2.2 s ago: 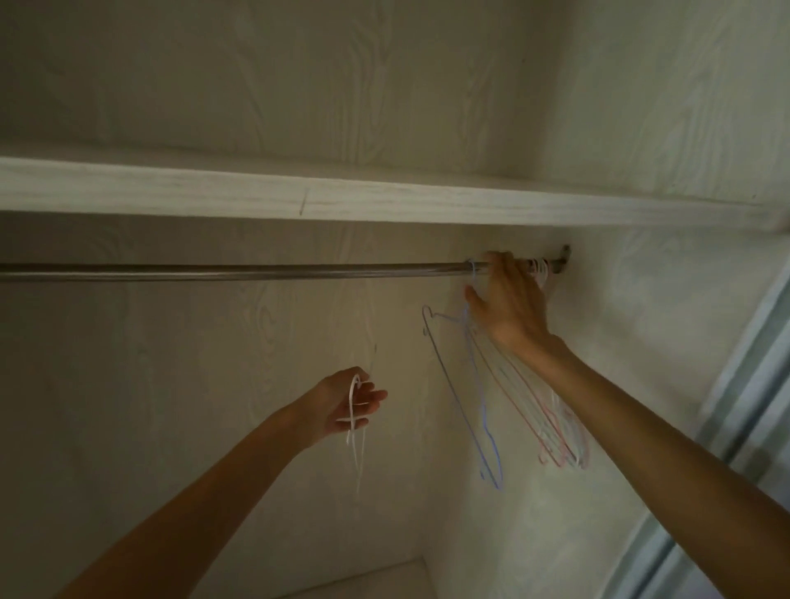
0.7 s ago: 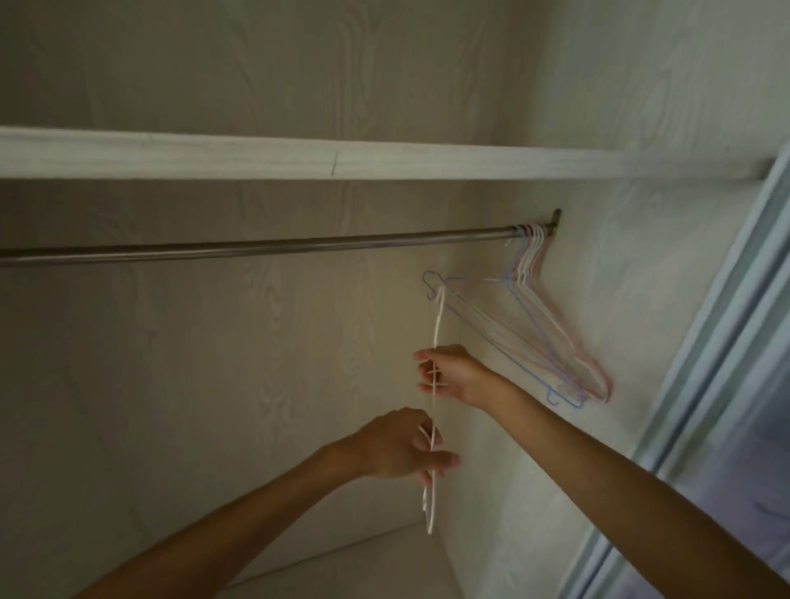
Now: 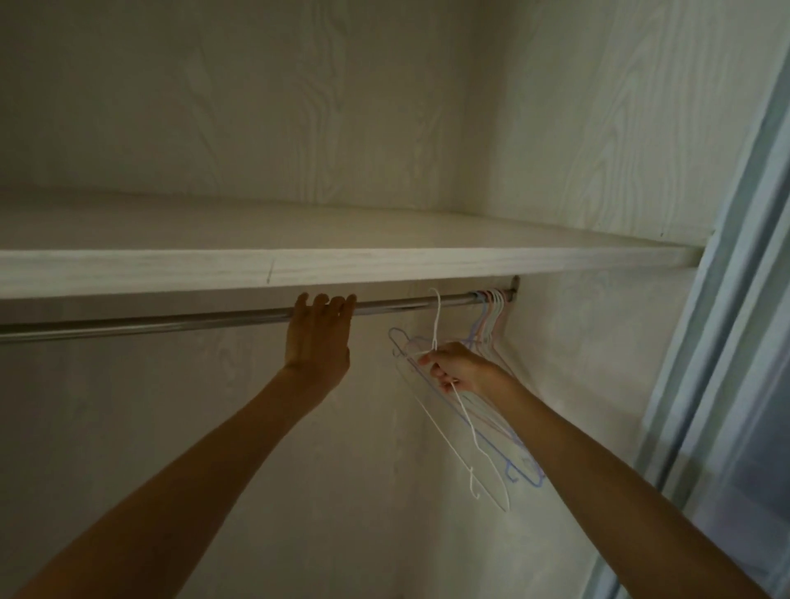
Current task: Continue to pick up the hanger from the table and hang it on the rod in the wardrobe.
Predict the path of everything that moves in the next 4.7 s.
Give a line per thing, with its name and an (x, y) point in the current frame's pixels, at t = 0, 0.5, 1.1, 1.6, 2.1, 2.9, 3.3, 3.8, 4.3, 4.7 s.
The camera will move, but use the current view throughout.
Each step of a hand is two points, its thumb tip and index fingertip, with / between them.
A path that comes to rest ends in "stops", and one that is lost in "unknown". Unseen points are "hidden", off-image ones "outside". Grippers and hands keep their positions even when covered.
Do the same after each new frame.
white wire hanger: (454, 414) (432, 397) (486, 391) stops
left hand: (346, 337)/(351, 285) (345, 341)/(350, 285) (342, 341)/(343, 288) (393, 380)/(387, 323) outside outside outside outside outside outside
right hand: (428, 362)/(423, 365) (423, 304)/(438, 269) (479, 329)/(478, 298) (509, 383)/(501, 372) outside outside outside outside outside outside

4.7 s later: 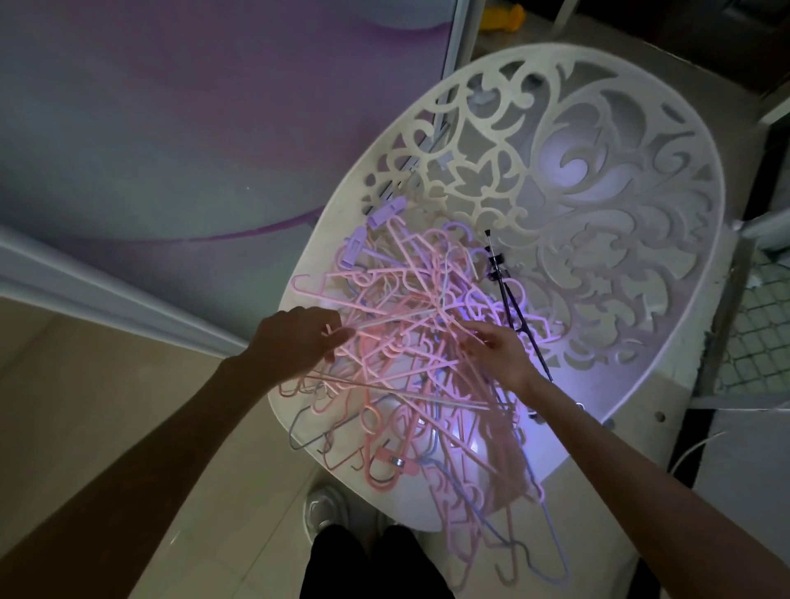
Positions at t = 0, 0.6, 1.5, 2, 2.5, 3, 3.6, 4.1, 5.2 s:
pink wire hanger: (389, 364) (365, 396) outside hidden hidden hidden hidden hidden hidden
white wire hanger: (385, 356) (368, 382) outside hidden hidden hidden hidden hidden hidden
left hand: (359, 323)/(338, 337) (310, 368)/(320, 396) unknown
right hand: (462, 338)/(455, 327) (550, 333)/(563, 323) unknown

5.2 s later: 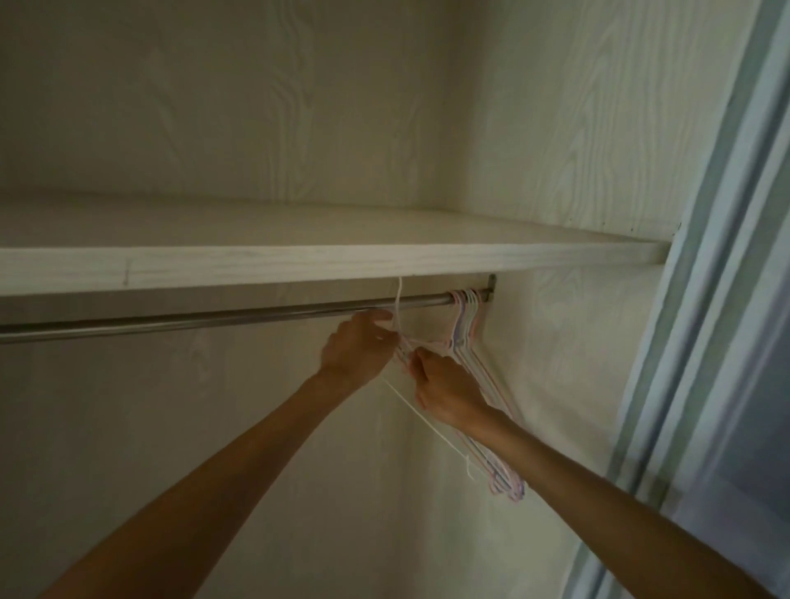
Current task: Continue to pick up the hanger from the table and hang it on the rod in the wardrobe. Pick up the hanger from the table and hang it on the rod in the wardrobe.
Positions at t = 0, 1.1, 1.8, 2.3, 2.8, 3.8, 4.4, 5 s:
white wire hanger: (426, 395) (418, 410) (446, 396) (446, 396) hidden hidden hidden hidden
left hand: (401, 331)/(396, 314) (344, 360)/(344, 289) (365, 377)/(354, 301) outside outside outside outside outside
right hand: (414, 353)/(416, 377) (422, 323)/(422, 285) (474, 347)/(466, 323) outside outside outside outside outside

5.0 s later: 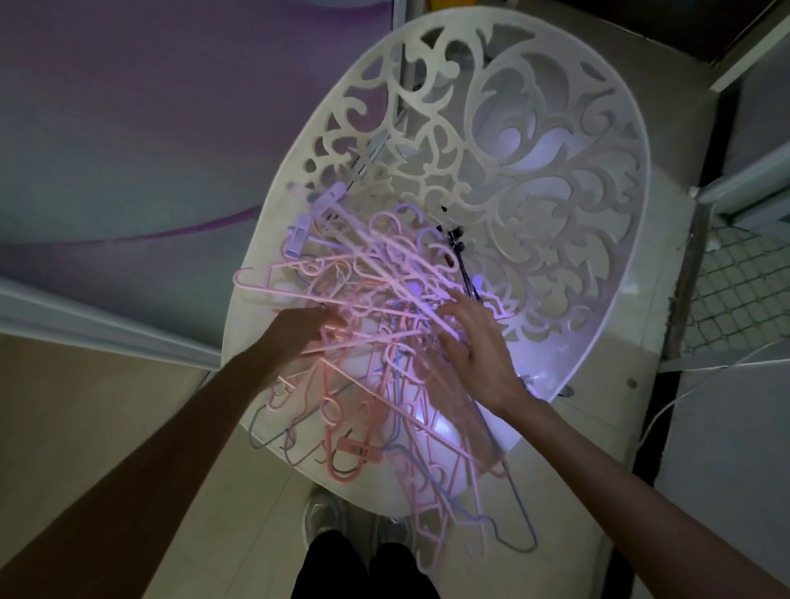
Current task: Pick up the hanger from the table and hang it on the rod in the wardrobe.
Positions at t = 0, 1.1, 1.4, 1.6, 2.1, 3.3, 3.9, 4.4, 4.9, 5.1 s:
large pink plastic hanger: (377, 272) (347, 345) (326, 362) (324, 342) (345, 362) (326, 310) (336, 329) (315, 341) (185, 336) (177, 357)
pink plastic hanger: (395, 324) (401, 316) (367, 324) (368, 322) (385, 319) (382, 294) (378, 296) (371, 306) (235, 294) (219, 300)
black metal clip hanger: (469, 284) (489, 307) (474, 312) (469, 313) (471, 301) (473, 295) (475, 286) (494, 270) (466, 309) (458, 315)
left hand: (333, 316)/(349, 325) (340, 309)/(349, 312) (305, 312)/(321, 316) (307, 306)/(314, 293) (319, 316)/(327, 311) (319, 277)/(327, 271) (325, 278)/(329, 282) (300, 282)/(307, 275) (144, 288)/(165, 291) (109, 302)/(128, 291)
right hand: (436, 325)/(434, 316) (486, 321)/(479, 308) (470, 322)/(462, 309) (465, 324)/(457, 315) (468, 312)/(460, 303) (474, 305)/(466, 297) (472, 297)/(466, 286) (502, 286)/(495, 267) (481, 331)/(488, 304) (451, 322)/(455, 305)

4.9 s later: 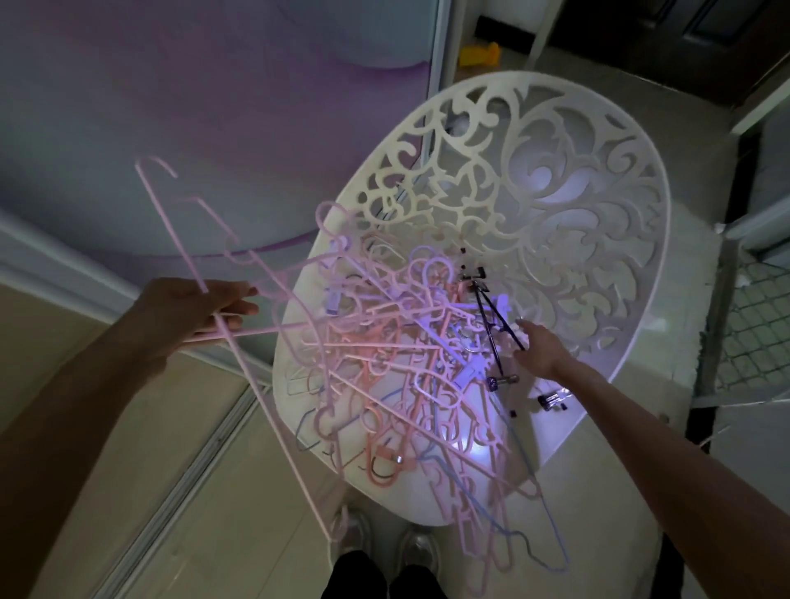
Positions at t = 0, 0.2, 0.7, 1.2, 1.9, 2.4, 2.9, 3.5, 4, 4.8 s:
large pink plastic hanger: (265, 333) (264, 348) (150, 465) hidden hidden hidden hidden hidden hidden hidden
pink plastic hanger: (309, 299) (304, 301) (145, 371) hidden hidden hidden hidden hidden hidden hidden
left hand: (237, 292)/(257, 293) (218, 299)/(228, 293) outside unknown
right hand: (512, 347)/(518, 323) (487, 335)/(489, 321) outside/(196, 507) unknown

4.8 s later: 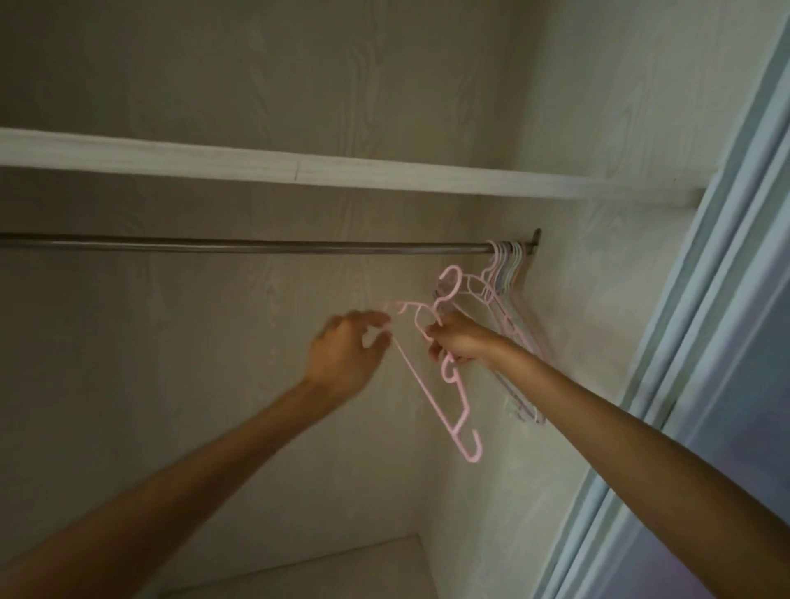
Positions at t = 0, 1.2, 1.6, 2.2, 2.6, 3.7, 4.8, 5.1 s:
pink plastic hanger: (438, 368) (461, 322) (501, 322) (490, 315) (490, 315) hidden hidden hidden
left hand: (385, 328)/(387, 311) (344, 257)/(356, 238) (346, 259)/(356, 240) (373, 280)/(371, 243) (486, 483)/(499, 477) outside outside outside
right hand: (431, 329)/(429, 342) (450, 260)/(457, 227) (482, 268)/(486, 235) (492, 281)/(493, 254) (600, 506)/(585, 496) outside outside outside

